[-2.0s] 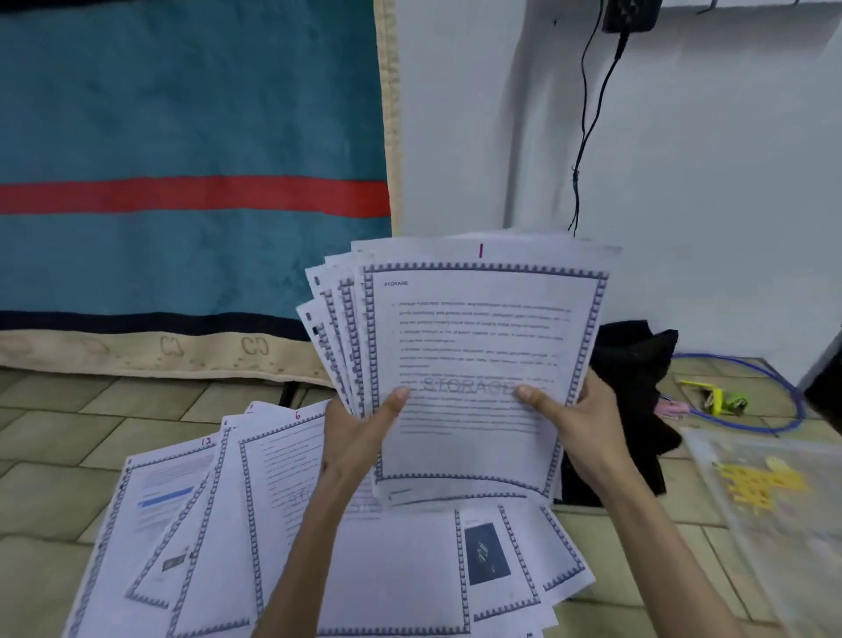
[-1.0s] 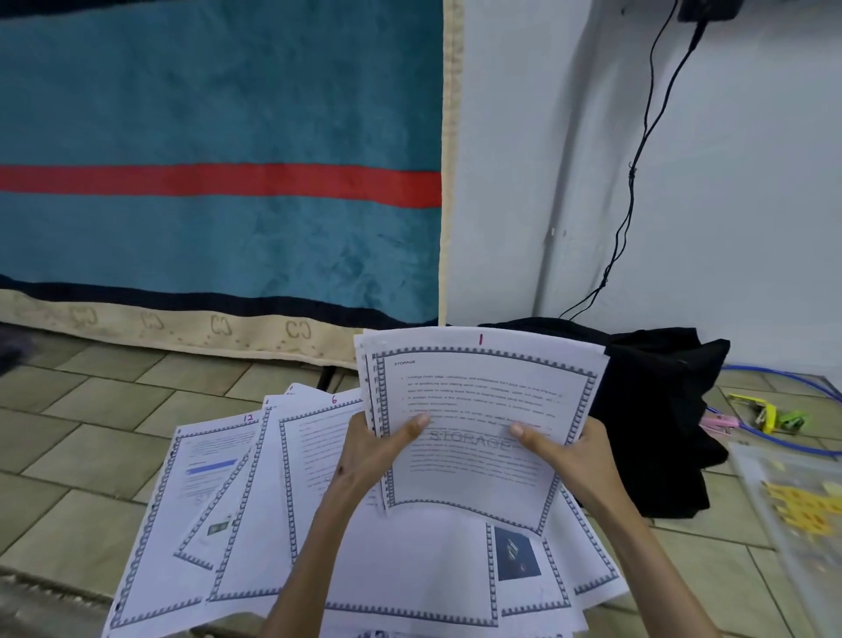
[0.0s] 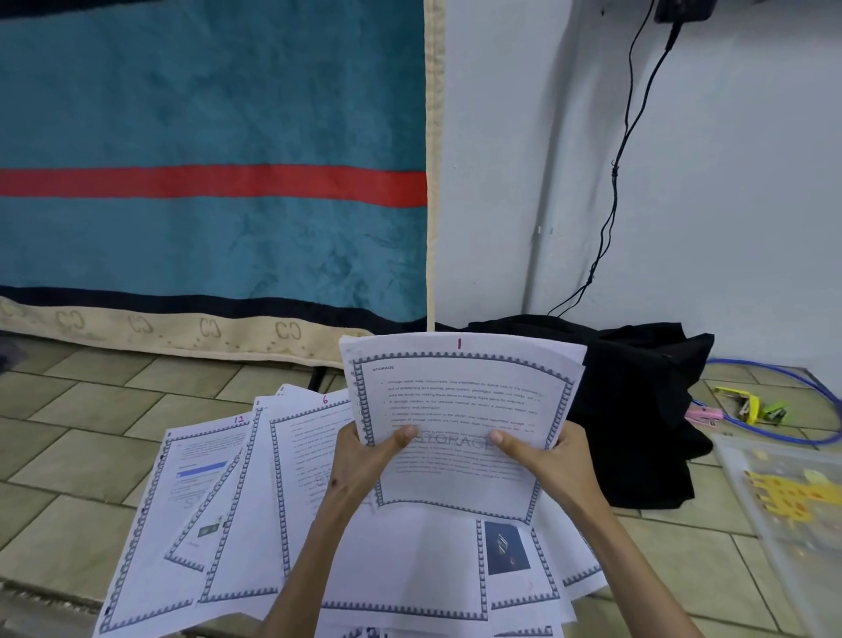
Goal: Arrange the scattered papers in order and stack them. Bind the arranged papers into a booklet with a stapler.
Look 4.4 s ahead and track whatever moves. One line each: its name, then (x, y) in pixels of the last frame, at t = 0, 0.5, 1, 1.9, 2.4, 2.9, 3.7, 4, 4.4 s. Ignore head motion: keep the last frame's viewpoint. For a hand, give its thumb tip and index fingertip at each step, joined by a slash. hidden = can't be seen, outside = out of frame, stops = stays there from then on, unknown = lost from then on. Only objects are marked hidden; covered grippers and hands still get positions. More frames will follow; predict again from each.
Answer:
stack of printed pages numbered 1: (460, 430) (460, 428) (458, 424) (581, 573) (647, 538) (654, 529) (629, 539) (634, 551) (637, 550)
left hand: (426, 427)/(404, 411) (419, 436)/(404, 421) (423, 440)/(399, 426) (493, 400)/(495, 433) (593, 439)/(598, 442) (606, 467)/(611, 456) (605, 471)/(598, 460) (610, 484)/(606, 476) (613, 483)/(610, 473)
right hand: (492, 437)/(496, 420) (492, 430)/(496, 418) (495, 419)/(494, 413) (639, 577)/(608, 556) (700, 521)/(692, 509) (702, 516)/(697, 507) (752, 457)/(733, 449) (701, 412)/(696, 410) (712, 406)/(725, 419)

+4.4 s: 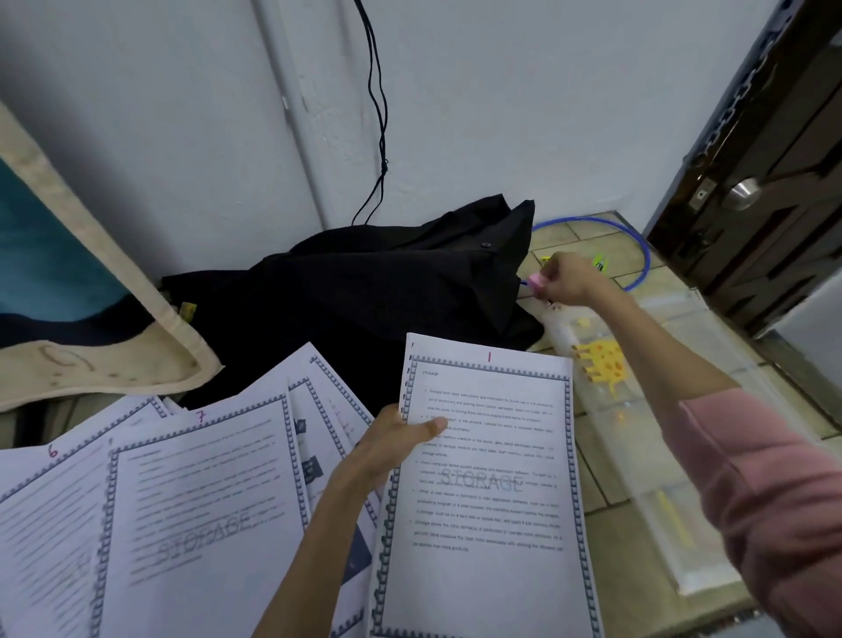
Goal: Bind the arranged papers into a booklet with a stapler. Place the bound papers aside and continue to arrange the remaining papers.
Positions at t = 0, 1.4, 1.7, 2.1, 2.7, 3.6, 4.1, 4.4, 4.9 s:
stack of printed pages numbered 1: (482, 483) (524, 575) (530, 571) (536, 559) (527, 534) (499, 508) (559, 477) (722, 432) (681, 435)
small pink stapler: (538, 283) (469, 309) (467, 310) (486, 296) (508, 280) (536, 298) (527, 297) stops
left hand: (447, 421)/(448, 403) (486, 438)/(498, 415) (497, 437)/(504, 415) (501, 430)/(501, 409) (483, 434)/(486, 410) (459, 434)/(466, 420) (469, 397)/(475, 385) (624, 453)/(598, 401) (614, 468)/(599, 421)
right hand: (537, 288)/(550, 298) (475, 248)/(456, 313) (479, 234)/(450, 324) (442, 245)/(469, 322) (521, 256)/(500, 276) (531, 300)/(546, 309) (609, 456)/(645, 406) (775, 417)/(805, 341) (688, 433)/(721, 397)

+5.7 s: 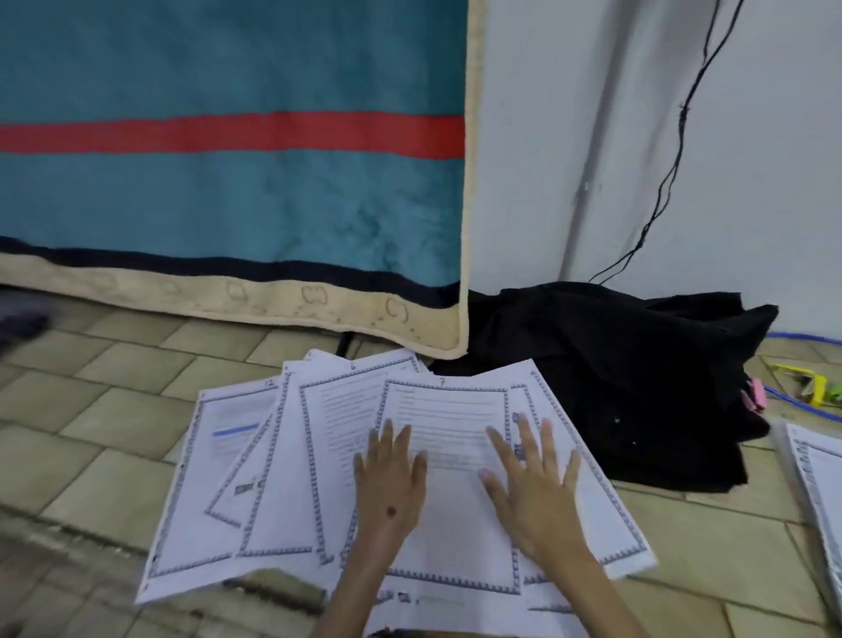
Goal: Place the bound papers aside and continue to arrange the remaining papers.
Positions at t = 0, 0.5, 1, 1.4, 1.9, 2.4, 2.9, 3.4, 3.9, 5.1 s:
printed page numbered 6: (339, 447) (359, 431) (368, 436) (294, 347) (496, 483) (513, 487) (518, 479) (643, 523) (638, 528) (589, 526)
printed page numbered 7: (445, 474) (468, 475) (477, 479) (476, 482) (453, 451) (434, 426) (495, 432) (560, 440) (552, 437) hidden
printed page numbered 8: (529, 421) (529, 421) (529, 421) (529, 421) hidden hidden hidden (495, 482) (485, 472) (586, 394)
printed page numbered 11: (592, 493) (592, 493) (592, 493) (592, 493) (592, 493) (592, 493) (592, 493) (592, 493) hidden (460, 432)
left hand: (421, 448)/(403, 419) (383, 457)/(360, 435) (324, 406)/(323, 415) (212, 277)/(219, 270) (446, 428)/(443, 428) (418, 422)/(419, 426) (461, 441)/(473, 424) (479, 467)/(436, 419) (442, 439)/(444, 431) (458, 423)/(458, 425)
right hand: (483, 463)/(493, 430) (463, 499)/(473, 453) (469, 496)/(470, 461) (471, 477)/(474, 452) (545, 483)/(549, 469) (567, 491)/(567, 484) (575, 485)/(579, 474) (696, 529)/(700, 508) (680, 530)/(688, 503) (624, 517)/(640, 508)

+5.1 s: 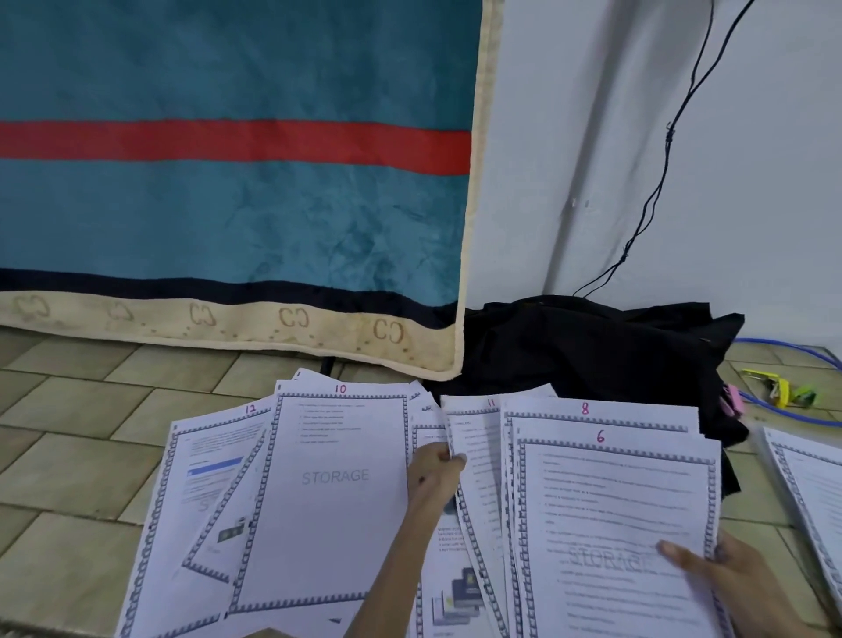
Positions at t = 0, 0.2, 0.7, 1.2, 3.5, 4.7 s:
printed page numbered 6: (616, 559) (624, 558) (649, 565) (612, 556) (645, 558) (638, 542)
printed page numbered 8: (592, 414) (608, 411) (625, 422) (585, 424) (616, 444) (621, 443)
printed page numbered 9: hidden hidden hidden hidden (410, 409) (430, 373)
printed page numbered 10: (335, 479) (335, 479) (335, 479) (344, 481) (403, 527) (410, 500)
printed page numbered 11: (484, 474) (499, 478) (495, 488) stops
left hand: (460, 451)/(460, 453) (497, 459)/(483, 453) (509, 502)/(486, 458) (333, 458)/(290, 449) (402, 493)/(380, 443) (401, 469)/(370, 421)
right hand: (653, 548)/(654, 529) (662, 547)/(664, 530) (696, 543)/(696, 531) (646, 538)/(656, 543) (641, 503)/(661, 460) (495, 322)/(491, 319)

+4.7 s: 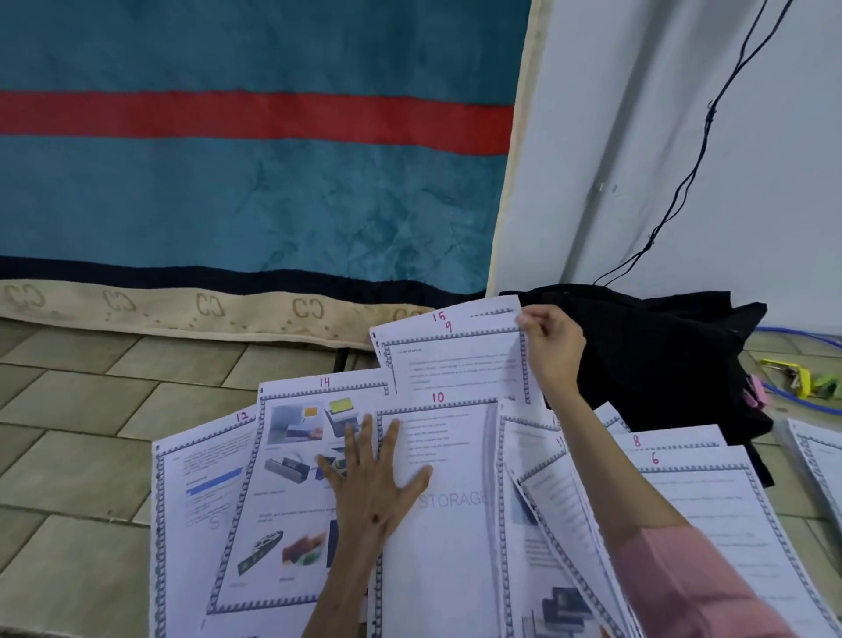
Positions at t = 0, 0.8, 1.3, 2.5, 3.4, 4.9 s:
printed page numbered 6: (724, 546) (724, 546) (773, 597) (792, 613) (695, 524) (707, 542)
printed page numbered 8: (664, 438) (664, 438) (664, 438) (592, 382) (600, 362) (640, 396)
printed page numbered 11: (563, 513) (565, 455) (582, 483) hidden hidden (523, 482)
left hand: (427, 466)/(390, 416) (373, 425)/(359, 402) (515, 492)/(504, 489) (561, 447)/(534, 441) (538, 422)/(550, 434) (419, 370)/(398, 371)
right hand: (522, 314)/(518, 311) (522, 481)/(522, 469) (554, 496)/(558, 470) (773, 578)/(751, 559) (690, 516)/(677, 496) (711, 546)/(694, 529)

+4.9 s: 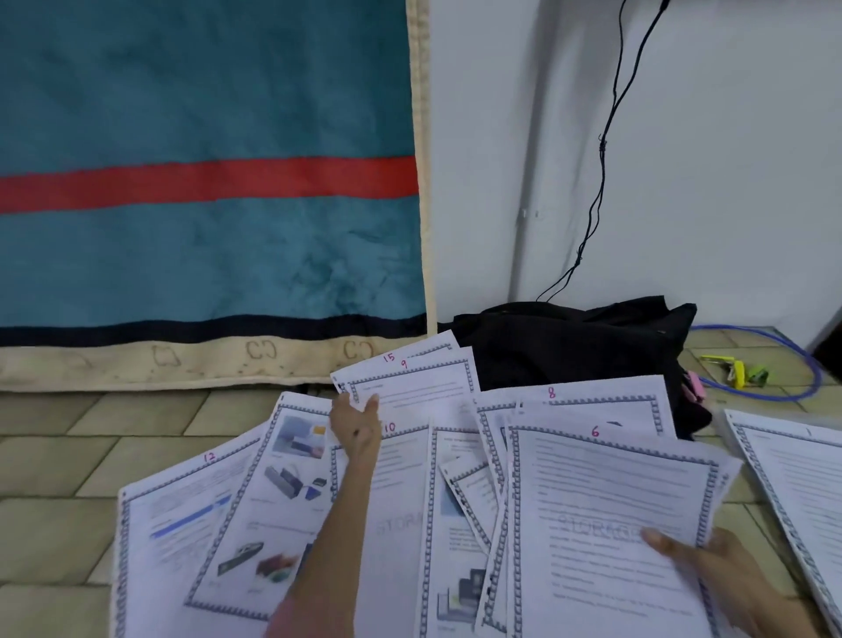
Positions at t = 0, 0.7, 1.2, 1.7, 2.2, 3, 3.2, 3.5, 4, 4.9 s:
printed page numbered 6: (603, 529) (595, 545) (601, 543) (670, 427) (548, 506) (548, 509) (564, 484) (638, 456) (474, 516) (438, 430)
printed page numbered 8: (566, 401) (551, 409) (553, 397) (831, 276) (523, 369) (527, 376) (555, 352) (645, 341) (450, 403) (426, 297)
printed page numbered 9: (418, 392) (428, 386) (527, 272) (525, 391) hidden hidden hidden hidden hidden hidden
printed page numbered 10: (388, 526) (388, 526) (388, 526) (388, 526) (392, 526) (372, 424) (383, 431) (388, 498) (359, 543) hidden
left hand: (374, 399)/(356, 401) (374, 360)/(369, 369) (462, 171)/(465, 158) (457, 268)/(465, 263) (400, 433)/(380, 420) (283, 291)/(283, 294) (293, 303)/(295, 299) (328, 401)/(328, 398) (409, 458)/(394, 463) (377, 379)/(357, 357)
right hand: (639, 537)/(636, 524) (653, 570)/(636, 544) (639, 549)/(641, 527) (682, 436)/(652, 419) (580, 504)/(582, 481) (581, 500)/(583, 475) (601, 489)/(590, 469) (640, 471)/(630, 458) (505, 509)/(504, 496) (492, 428)/(498, 392)

